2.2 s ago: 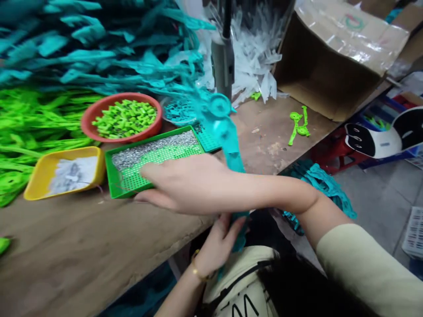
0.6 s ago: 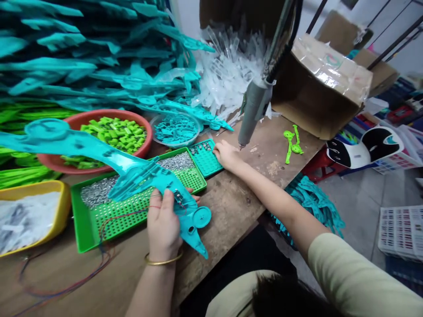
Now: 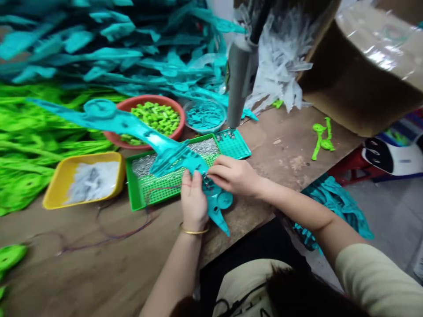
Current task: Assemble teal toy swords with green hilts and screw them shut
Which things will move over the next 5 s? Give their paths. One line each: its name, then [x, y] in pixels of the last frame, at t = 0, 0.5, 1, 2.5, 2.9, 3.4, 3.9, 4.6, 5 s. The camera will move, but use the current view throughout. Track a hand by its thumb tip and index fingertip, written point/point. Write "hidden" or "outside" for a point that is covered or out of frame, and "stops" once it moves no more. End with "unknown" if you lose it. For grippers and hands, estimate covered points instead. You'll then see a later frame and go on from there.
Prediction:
teal plastic toy sword shell: [173, 156] [167, 158] [169, 161] [180, 230] [179, 229] [175, 235] [195, 220] [227, 200] [227, 200]
thin red and blue LED wire harness: [112, 238] [112, 238] [112, 238] outside [105, 292] [93, 283] [154, 256] [173, 251] [216, 215]
left hand: [196, 169]/[197, 167] [202, 169]/[197, 170] [194, 171]/[198, 172] [88, 313]/[94, 303] [98, 288]/[99, 279] [40, 279]/[65, 278] [138, 242]/[142, 241] [187, 238]/[194, 229] [196, 225]/[215, 206]
right hand: [205, 177]/[205, 175] [232, 136]/[230, 136] [242, 170]/[239, 169] [216, 183]/[212, 177] [193, 263]/[183, 240] [207, 250]/[197, 246] [231, 206]/[223, 198] [180, 235]/[182, 208] [256, 170]/[253, 172]

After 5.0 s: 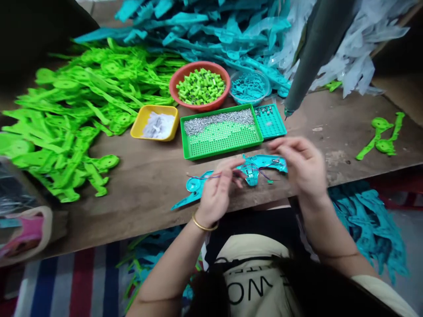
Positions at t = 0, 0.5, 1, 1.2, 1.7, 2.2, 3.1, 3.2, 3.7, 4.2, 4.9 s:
thin red and blue LED wire harness: [241, 170] [255, 161] [273, 156] [263, 165] [262, 162] [259, 163] [261, 169] [260, 170] [262, 168] [262, 169] [256, 168]
left hand: [224, 170]/[241, 163] [259, 162]/[263, 168] [240, 172]/[239, 167] [241, 172]/[241, 169] [241, 172]/[241, 170] [248, 174]/[245, 172] [250, 177]/[245, 172] [250, 177]/[244, 172] [249, 179]/[245, 175] stops
right hand: [289, 141]/[285, 144] [236, 184]/[229, 160] [395, 94]/[386, 100] [277, 161]/[274, 162] [273, 153]/[268, 152] [265, 155]/[265, 154] [272, 172]/[266, 175] [271, 174]/[264, 178] [266, 165]/[267, 166] [268, 164]/[267, 165] [258, 167]/[257, 170]

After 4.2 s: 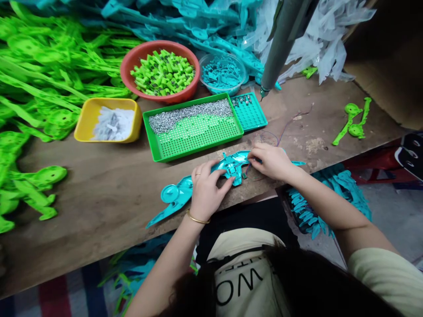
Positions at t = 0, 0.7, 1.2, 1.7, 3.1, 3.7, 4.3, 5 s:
left hand: [233, 178]/[228, 173] [231, 178]/[227, 172] [231, 178]/[227, 172] [231, 178]/[227, 173] [228, 190]/[221, 182] [237, 175]/[235, 173] [241, 175]/[235, 176] [240, 178]/[234, 176]
right hand: [251, 159]/[250, 159] [240, 163]/[240, 166] [243, 164]/[243, 166] [245, 162]/[247, 166] [237, 166]/[239, 167] [243, 167]/[242, 168] stops

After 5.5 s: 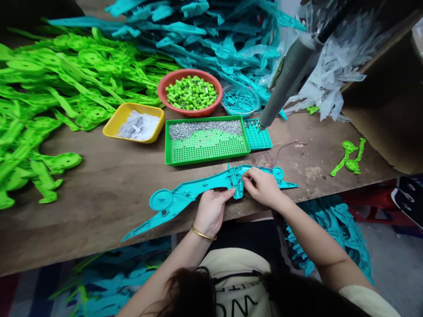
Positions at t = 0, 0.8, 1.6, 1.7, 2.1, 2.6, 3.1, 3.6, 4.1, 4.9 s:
teal plastic toy sword shell: [235, 179] [235, 178] [237, 179] [237, 179] [239, 179] [241, 179] [242, 186] [243, 186] [241, 184] [240, 181]
thin red and blue LED wire harness: [243, 177] [244, 176] [245, 177] [245, 177] [248, 179] [251, 182] [245, 185] [245, 184] [246, 185] [249, 178]
left hand: [242, 190]/[234, 183] [244, 186]/[240, 184] [244, 188]/[239, 187] [244, 188]/[239, 185] [246, 188]/[242, 188] [247, 187]/[237, 193] [235, 193]/[233, 190] [234, 186]/[230, 188] [223, 189]/[225, 186] [208, 181]/[207, 182]
right hand: [245, 179]/[245, 182] [245, 178]/[245, 181] [247, 178]/[245, 179] [246, 178]/[245, 179] [250, 181]/[248, 182] [254, 184]/[252, 185] [245, 183]/[245, 185] [246, 185]/[245, 183] [252, 190]/[247, 188] [269, 164]/[262, 162]

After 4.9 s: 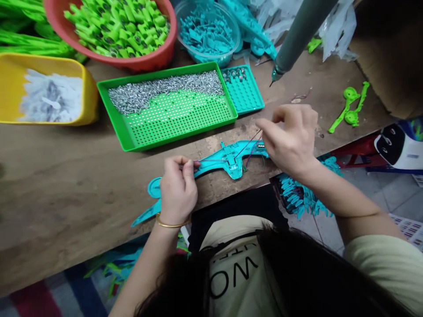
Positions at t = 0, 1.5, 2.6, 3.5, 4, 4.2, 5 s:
teal plastic toy sword shell: [230, 158] [226, 161] [226, 161] [226, 161] [226, 161] [226, 161] [220, 154]
thin red and blue LED wire harness: [241, 151] [225, 162] [223, 167] [238, 158] [240, 156] [240, 156] [229, 153]
green plastic arm with round hub: hidden hidden hidden [80, 207] [143, 182] [141, 184] [136, 204]
right hand: [263, 131]/[254, 129] [274, 140]/[270, 138] [165, 168]/[171, 166] [188, 161]/[190, 163] [182, 168]/[187, 168] [183, 168]/[188, 168] [162, 174]/[164, 173]

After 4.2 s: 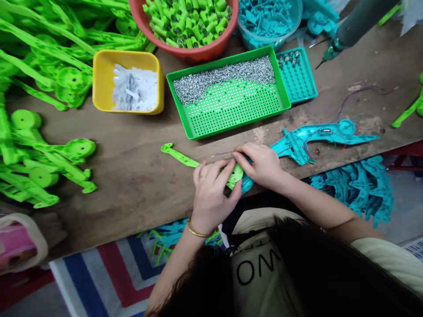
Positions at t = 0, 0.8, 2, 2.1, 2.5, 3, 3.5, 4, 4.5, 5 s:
thin red and blue LED wire harness: [291, 146] [287, 142] [278, 147] [278, 146] [285, 144] [282, 149] [281, 149] [279, 154] stops
green plastic arm with round hub: [202, 166] [200, 183] [195, 184] [195, 182] [197, 181] [202, 187] stops
left hand: [238, 181]/[237, 164] [222, 188]/[211, 173] [179, 182]/[184, 180] [180, 180]/[184, 180] [184, 191]/[181, 176] [199, 189]/[203, 178] stops
right hand: [235, 154]/[235, 155] [222, 159]/[220, 158] [199, 188]/[201, 184] [200, 193]/[201, 188] [205, 195]/[203, 191] [206, 186]/[207, 187] [216, 185]/[217, 184] [214, 182]/[219, 183] [216, 181]/[220, 183] [211, 189]/[217, 183]

